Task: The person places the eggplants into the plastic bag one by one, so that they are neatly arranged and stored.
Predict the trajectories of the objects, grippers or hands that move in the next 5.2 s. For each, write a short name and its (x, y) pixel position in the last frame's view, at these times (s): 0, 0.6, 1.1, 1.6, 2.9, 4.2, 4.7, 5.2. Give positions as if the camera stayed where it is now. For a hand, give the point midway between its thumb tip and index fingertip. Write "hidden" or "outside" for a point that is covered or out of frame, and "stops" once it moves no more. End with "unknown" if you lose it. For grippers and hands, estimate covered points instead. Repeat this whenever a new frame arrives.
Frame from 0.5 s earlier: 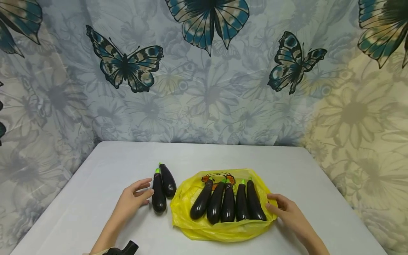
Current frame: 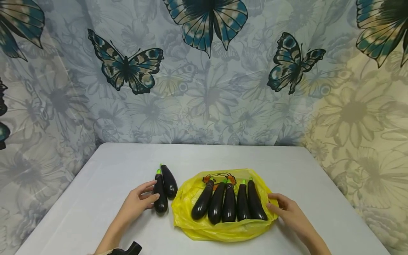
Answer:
dark purple eggplant: (160, 193) (161, 194) (160, 193) (160, 193) (157, 189) (181, 196) (193, 200) (191, 198)
left hand: (163, 189) (165, 190) (166, 191) (167, 191) (165, 188) (188, 195) (204, 197) (202, 193)

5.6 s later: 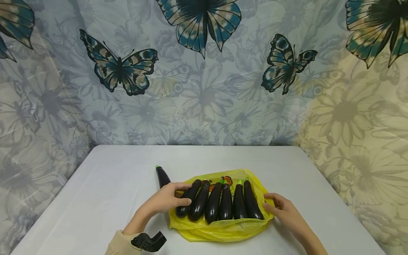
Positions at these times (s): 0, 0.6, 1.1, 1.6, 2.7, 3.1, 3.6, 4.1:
left hand: (197, 194) (200, 195) (194, 191) (193, 189) (180, 174) (171, 171) (162, 171) (167, 174)

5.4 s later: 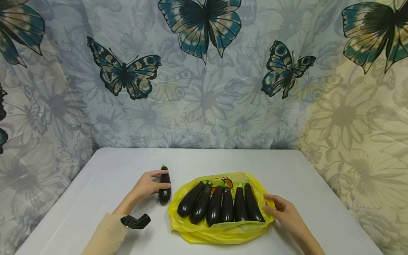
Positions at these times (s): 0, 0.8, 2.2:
dark purple eggplant: (164, 186) (205, 190) (230, 203)
left hand: (174, 178) (215, 183) (233, 188)
right hand: (268, 201) (269, 202) (279, 193)

